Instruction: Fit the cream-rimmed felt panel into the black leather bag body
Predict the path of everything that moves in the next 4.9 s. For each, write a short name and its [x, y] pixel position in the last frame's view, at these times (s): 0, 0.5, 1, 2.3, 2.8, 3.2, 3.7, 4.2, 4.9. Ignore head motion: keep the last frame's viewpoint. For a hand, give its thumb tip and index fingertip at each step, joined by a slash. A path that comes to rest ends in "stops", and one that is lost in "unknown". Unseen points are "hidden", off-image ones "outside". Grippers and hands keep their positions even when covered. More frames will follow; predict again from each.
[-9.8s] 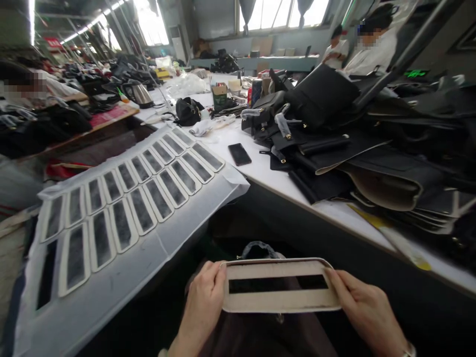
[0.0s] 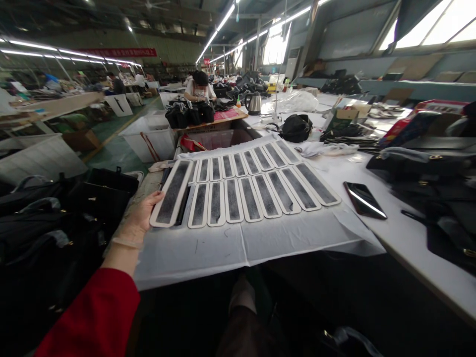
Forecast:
black leather bag body: [338, 347] [338, 347] [338, 347] outside outside outside outside outside outside
cream-rimmed felt panel: hidden [309, 280] hidden outside outside outside outside outside outside

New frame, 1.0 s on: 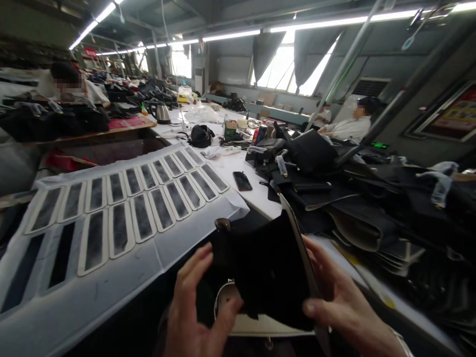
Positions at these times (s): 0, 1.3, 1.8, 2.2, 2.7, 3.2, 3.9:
black leather bag body: [257, 325] [251, 327] [257, 304] [255, 302] [263, 299] [262, 300] [266, 306]
cream-rimmed felt panel: [303, 268] [271, 299] [270, 307] [268, 302] [274, 303] stops
left hand: [232, 295]/[215, 257] [217, 290]/[215, 277] [209, 293]/[221, 283] [213, 292]/[227, 284] [213, 288]/[231, 282] [213, 289]/[228, 279] [212, 295]/[225, 282]
right hand: [307, 301]/[291, 237] [287, 345]/[262, 274] outside/[256, 296] [269, 314]/[253, 291] [248, 317]/[234, 309] [240, 319]/[227, 315] [234, 319]/[224, 312]

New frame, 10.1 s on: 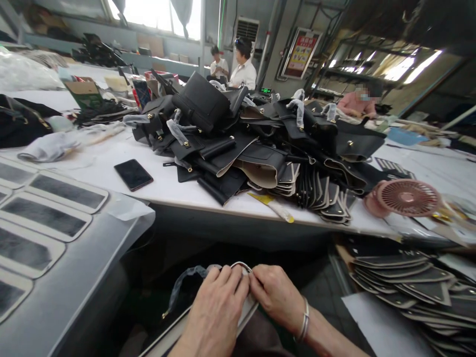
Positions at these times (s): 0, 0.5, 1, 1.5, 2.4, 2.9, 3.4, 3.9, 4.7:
black leather bag body: [205, 315] [217, 312] [221, 309] [221, 299] [226, 296] [227, 298] [217, 307] [211, 299] [208, 299]
cream-rimmed felt panel: [205, 319] [220, 315] [221, 309] [226, 301] [231, 299] [232, 300] [224, 312] [222, 306] [218, 307]
left hand: [238, 305]/[248, 282] [231, 281]/[244, 276] [236, 268]/[250, 266] [237, 270]/[246, 269] [243, 266]/[253, 266] [241, 267]/[251, 271] [245, 285]/[252, 289] [249, 304]/[258, 285] [248, 297]/[256, 285]
right hand: [250, 276]/[257, 293] [249, 273]/[261, 295] [251, 269]/[255, 290] [241, 265]/[226, 281] [248, 259]/[235, 270] [252, 258]/[233, 274] unknown

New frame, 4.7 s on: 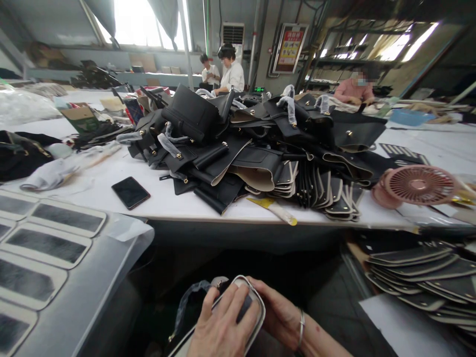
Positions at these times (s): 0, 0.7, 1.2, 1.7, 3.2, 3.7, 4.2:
black leather bag body: [208, 319] [215, 334] [193, 322] [190, 336] hidden hidden [182, 343]
cream-rimmed felt panel: [219, 327] [220, 341] [209, 345] outside [204, 343] [204, 343] outside
left hand: [251, 313]/[258, 298] [223, 309]/[238, 310] unknown
right hand: [249, 281]/[237, 290] [242, 292]/[233, 291] [234, 293]/[230, 277] [237, 291]/[235, 275] unknown

